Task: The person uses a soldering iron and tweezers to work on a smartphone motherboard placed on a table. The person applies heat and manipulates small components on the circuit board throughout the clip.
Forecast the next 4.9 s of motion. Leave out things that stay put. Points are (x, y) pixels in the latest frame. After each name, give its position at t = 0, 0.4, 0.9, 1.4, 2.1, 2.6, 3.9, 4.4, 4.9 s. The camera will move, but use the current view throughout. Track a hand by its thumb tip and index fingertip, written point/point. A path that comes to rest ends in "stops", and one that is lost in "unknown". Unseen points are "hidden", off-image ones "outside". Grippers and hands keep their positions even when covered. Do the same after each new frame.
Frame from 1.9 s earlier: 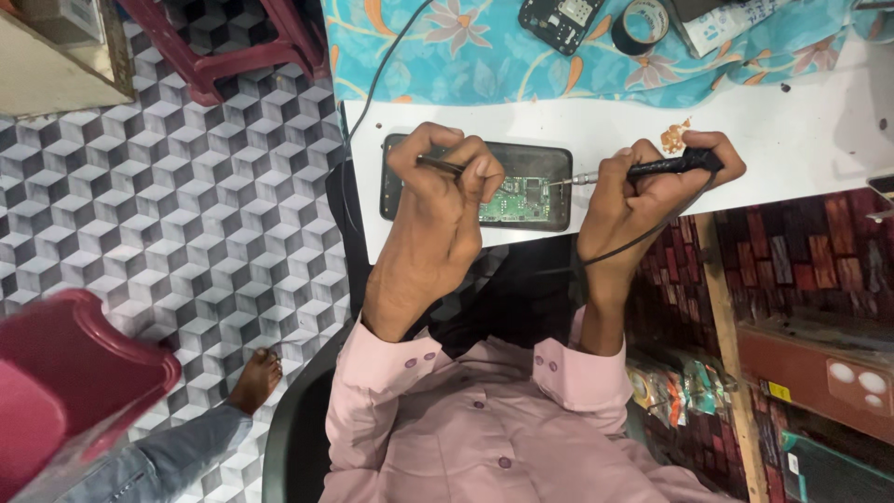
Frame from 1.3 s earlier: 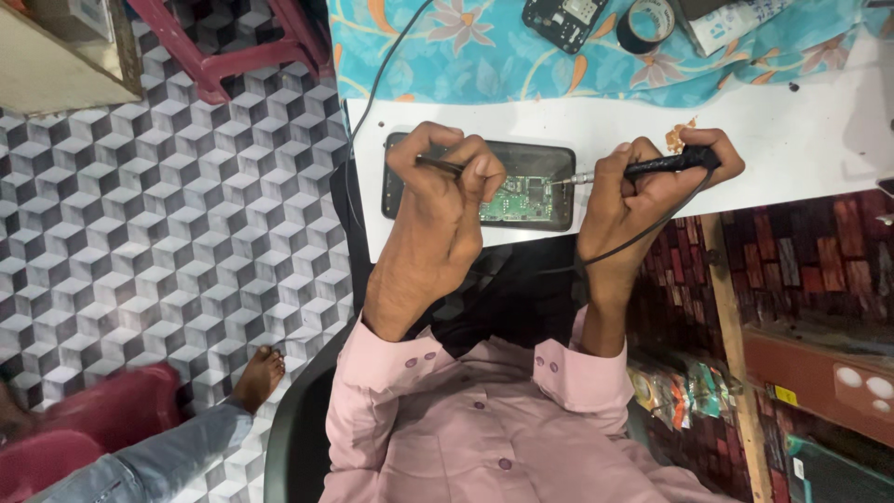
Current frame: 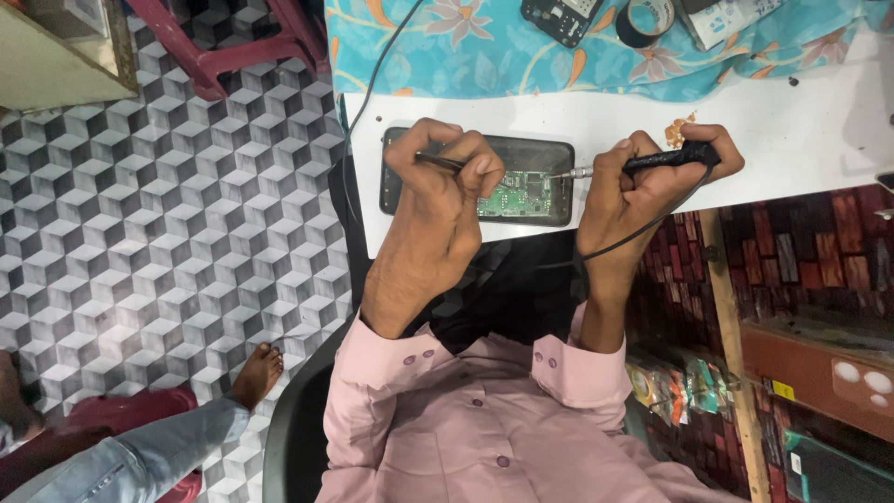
black corded soldering iron: (645, 163) (647, 162) (637, 165) (640, 175) (644, 136) (628, 144) (642, 159) (688, 177) (668, 189)
right hand: (620, 144)/(650, 166) (624, 143)/(650, 168) (611, 145)/(607, 190) (620, 148)/(607, 189) (605, 116)/(651, 113) (604, 129)/(638, 137) (616, 143)/(657, 140) (755, 180)/(744, 139) (739, 190)/(712, 150)

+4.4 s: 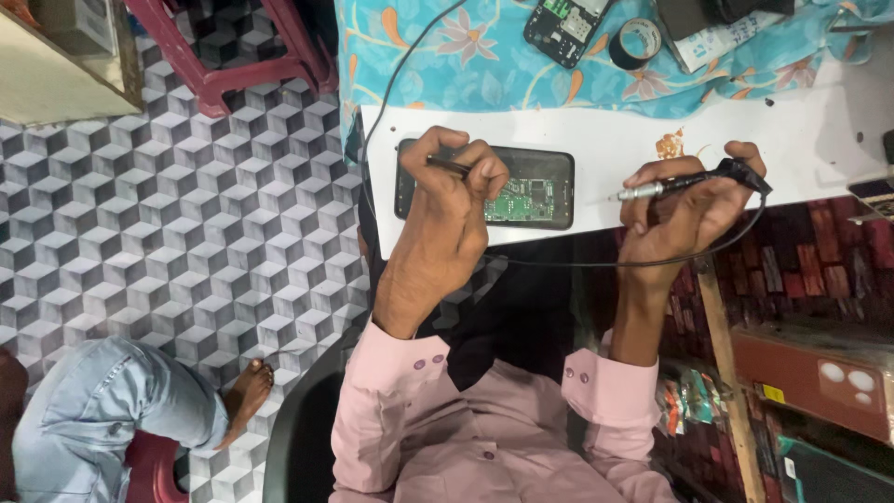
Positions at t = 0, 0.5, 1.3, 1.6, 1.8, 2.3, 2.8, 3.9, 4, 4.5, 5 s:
black corded soldering iron: (673, 184) (656, 195) (730, 186) (681, 169) (666, 161) (636, 182) (612, 202) (618, 198) (620, 201) (623, 201) (644, 190)
left hand: (480, 161)/(461, 145) (483, 160)/(460, 149) (481, 160)/(459, 150) (484, 162)/(459, 149) (484, 164)/(459, 152) (476, 161)/(452, 152) (480, 160)/(459, 151) (478, 166)/(457, 150) (475, 168)/(456, 154) (468, 168)/(455, 149) (468, 177)/(458, 155)
right hand: (734, 186)/(723, 150) (721, 194)/(695, 160) (772, 232)/(777, 196) (756, 183)/(705, 178) (721, 165)/(678, 170) (680, 161)/(698, 161) (641, 176)/(674, 172) (659, 182)/(689, 172) (657, 179)/(678, 181) (661, 191)/(668, 199) (673, 163)/(692, 169)

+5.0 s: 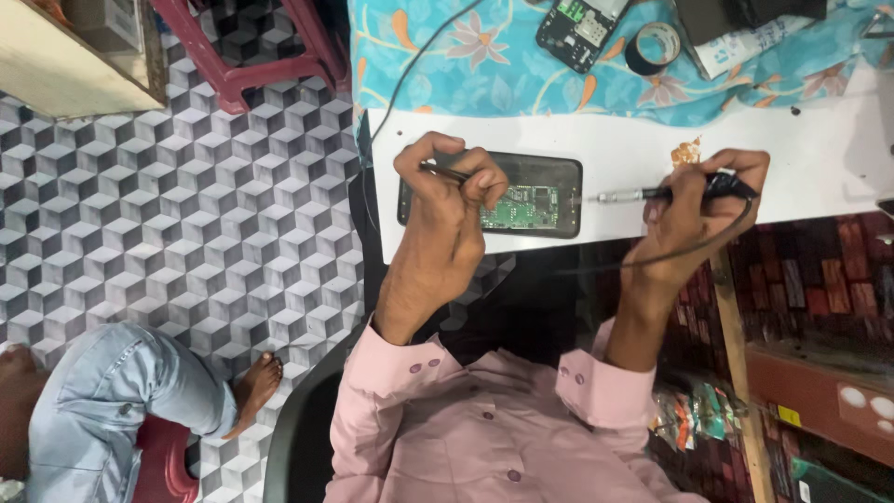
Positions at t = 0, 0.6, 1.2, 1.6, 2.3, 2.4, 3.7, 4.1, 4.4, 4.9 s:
black corded soldering iron: (659, 191) (634, 193) (634, 197) (635, 199) stops
right hand: (691, 164)/(712, 170) (655, 176)/(677, 193) (658, 178)/(679, 194) (662, 183)/(681, 198) (671, 185)/(684, 199) (672, 184)/(682, 204) (670, 185)/(689, 200) (670, 182)/(685, 201) (673, 180)/(688, 196) (675, 175)/(691, 193)

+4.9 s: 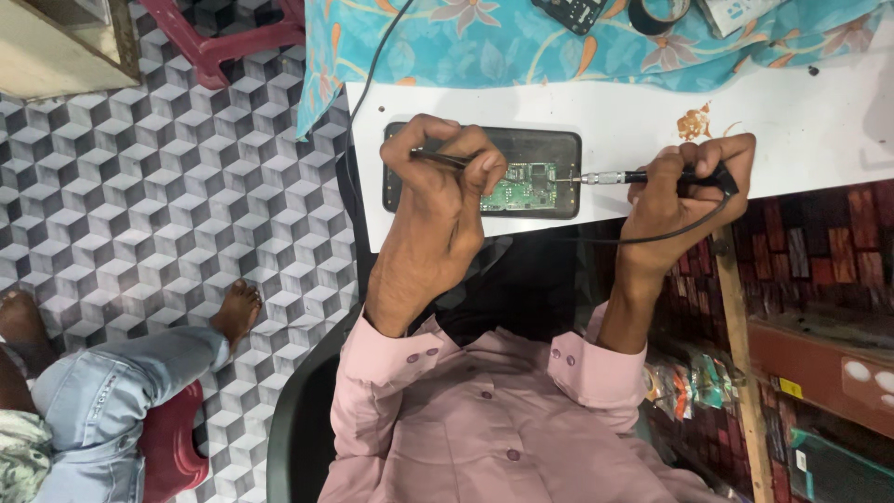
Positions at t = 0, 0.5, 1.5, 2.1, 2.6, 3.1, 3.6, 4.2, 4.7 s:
black corded soldering iron: (643, 176) (645, 166) (642, 155) (644, 155) (646, 155) (644, 159) stops
dark metal tweezers: (458, 162) (460, 163) (457, 148) (494, 152) (502, 150) (478, 135) (475, 139) (467, 140) (455, 141)
left hand: (477, 153)/(450, 134) (481, 154)/(453, 134) (480, 143)/(387, 70) (490, 118)/(490, 125) (497, 142)/(528, 101) (480, 125)/(487, 76) (472, 132)/(479, 83) (464, 118)/(466, 97) (458, 117)/(451, 96)
right hand: (679, 149)/(696, 169) (646, 141)/(647, 171) (620, 142)/(680, 130) (621, 139)/(682, 132) (623, 139)/(687, 133) (621, 144)/(681, 135) (620, 146)/(682, 138) (621, 148)/(682, 143) (625, 150)/(684, 145)

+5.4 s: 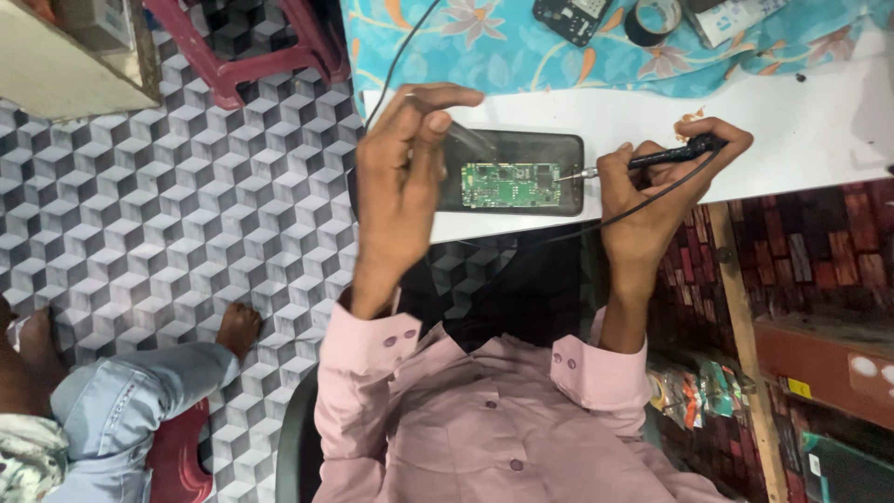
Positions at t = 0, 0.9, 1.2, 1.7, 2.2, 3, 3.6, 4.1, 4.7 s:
dark metal tweezers: (454, 130) (483, 140) (476, 145) (466, 145) (458, 145) (466, 148) (475, 136) (469, 144) (471, 146)
left hand: (442, 106)/(472, 103) (470, 127)/(496, 115) (463, 132)/(486, 119) (449, 126)/(474, 132) (446, 133)/(471, 127) (462, 124)/(470, 156) (470, 128)/(468, 155) (467, 134)/(473, 144) (462, 136)/(468, 157)
right hand: (623, 148)/(679, 140) (621, 150)/(683, 141) (622, 150)/(679, 142) (618, 153)/(677, 142) (618, 152)/(677, 143) (616, 155)/(673, 143) (615, 152)/(674, 143) (625, 151)/(684, 128) (611, 164)/(654, 169)

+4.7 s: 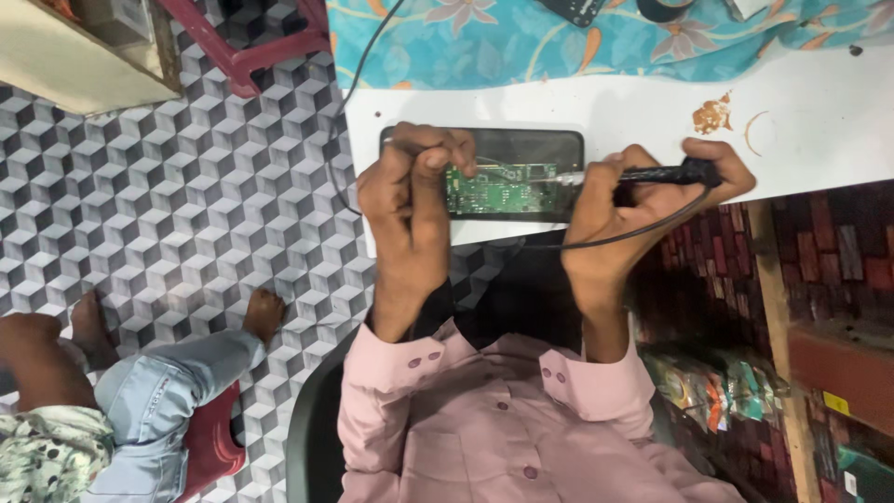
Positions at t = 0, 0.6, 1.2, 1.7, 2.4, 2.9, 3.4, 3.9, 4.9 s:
black corded soldering iron: (634, 175) (634, 181) (633, 182) (625, 187) (604, 164) (643, 158) (640, 158) (635, 162) (668, 158)
right hand: (617, 167)/(664, 176) (618, 163)/(664, 163) (611, 166)/(656, 170) (608, 158)/(658, 164) (589, 144)/(640, 140) (628, 135)/(684, 132) (621, 135)/(665, 137) (614, 133)/(669, 130) (641, 143)/(714, 137)

